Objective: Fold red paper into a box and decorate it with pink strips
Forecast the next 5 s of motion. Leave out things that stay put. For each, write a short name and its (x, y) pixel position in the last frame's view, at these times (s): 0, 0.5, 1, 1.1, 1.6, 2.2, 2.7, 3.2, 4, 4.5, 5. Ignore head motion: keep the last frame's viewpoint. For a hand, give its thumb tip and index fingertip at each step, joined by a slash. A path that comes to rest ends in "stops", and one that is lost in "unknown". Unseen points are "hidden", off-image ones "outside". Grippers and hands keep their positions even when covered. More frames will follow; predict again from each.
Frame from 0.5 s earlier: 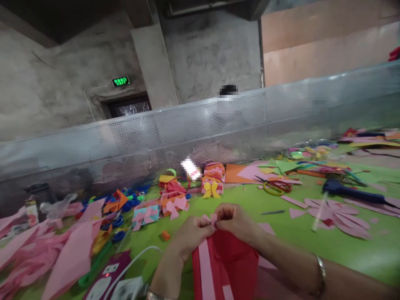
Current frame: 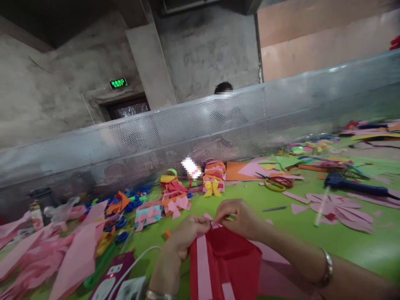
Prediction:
red paper box with pink strips: (224, 262) (222, 264) (223, 261) (224, 259) (226, 257) (225, 256) (217, 261) (221, 254) (213, 237) (200, 211) (206, 213)
left hand: (216, 229)/(214, 232) (216, 222)/(214, 229) (223, 231)/(219, 225) (221, 229)/(216, 217) (217, 228)/(214, 209) (216, 228)/(208, 205) (218, 233)/(212, 211) (216, 223)/(211, 209) (209, 210)/(203, 211) (189, 199)/(182, 199) (194, 196)/(194, 200)
right hand: (222, 220)/(214, 227) (220, 222)/(216, 231) (224, 219)/(217, 226) (221, 218)/(217, 220) (220, 229)/(211, 218) (216, 216)/(210, 217) (221, 233)/(216, 225) (218, 228)/(216, 225) (218, 219)/(216, 220) (214, 211)/(213, 196) (227, 213)/(208, 208)

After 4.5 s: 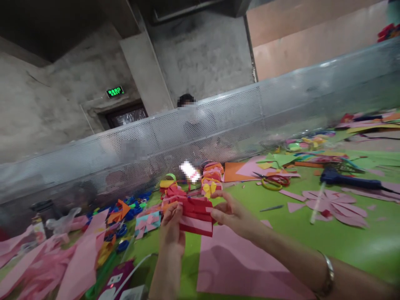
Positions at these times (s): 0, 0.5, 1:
left hand: (185, 205)/(179, 205) (190, 202)/(191, 205) (194, 203)/(184, 197)
right hand: (209, 216)/(209, 201) (224, 216)/(205, 212) (211, 212)/(218, 221)

